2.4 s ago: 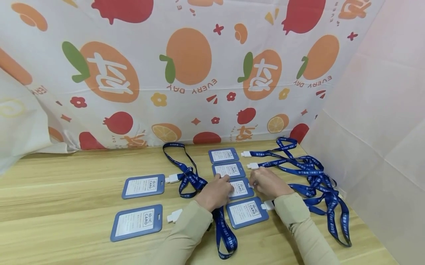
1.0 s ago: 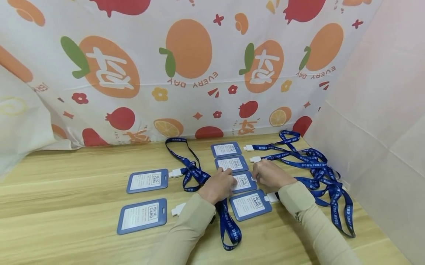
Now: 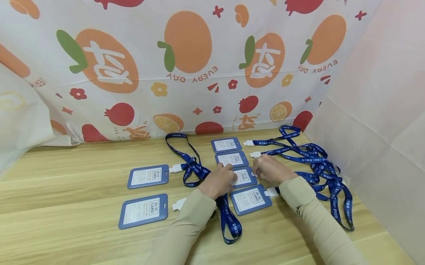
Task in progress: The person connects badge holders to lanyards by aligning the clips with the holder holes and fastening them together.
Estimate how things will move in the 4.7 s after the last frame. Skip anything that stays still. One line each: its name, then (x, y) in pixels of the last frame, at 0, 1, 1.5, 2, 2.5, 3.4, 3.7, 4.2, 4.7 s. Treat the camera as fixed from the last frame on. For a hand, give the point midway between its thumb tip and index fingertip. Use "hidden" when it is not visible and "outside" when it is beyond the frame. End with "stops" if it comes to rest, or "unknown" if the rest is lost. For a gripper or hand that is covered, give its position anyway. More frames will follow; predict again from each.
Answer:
left hand: (224, 187) (225, 184) (225, 184) (224, 174) (222, 168) (219, 164) (220, 164) (222, 163) (220, 160)
right hand: (244, 175) (245, 174) (245, 174) (245, 166) (244, 163) (244, 160) (246, 157) stops

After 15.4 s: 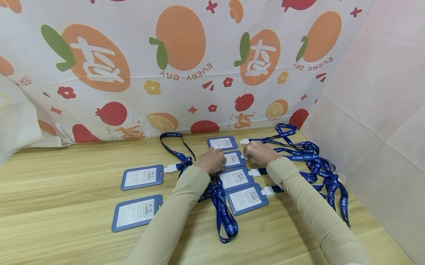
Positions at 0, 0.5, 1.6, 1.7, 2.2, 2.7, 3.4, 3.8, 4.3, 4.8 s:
right hand: (236, 159) (235, 158) (236, 159) (236, 159) (234, 157) (231, 156) (227, 156) (228, 156) (233, 157) (235, 158)

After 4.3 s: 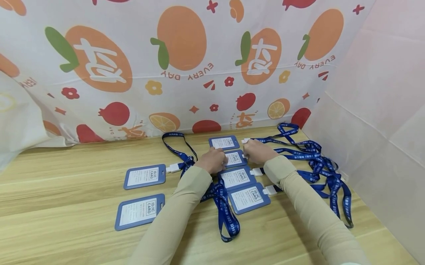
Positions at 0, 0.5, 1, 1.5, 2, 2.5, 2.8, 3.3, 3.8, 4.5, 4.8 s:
left hand: (216, 166) (215, 166) (216, 165) (216, 166) (216, 166) (219, 157) (214, 153) (212, 151) (211, 149) (209, 145) (209, 144)
right hand: (235, 156) (237, 157) (236, 157) (236, 157) (238, 156) (236, 145) (237, 145) (240, 142) (239, 142) (236, 140) (235, 140)

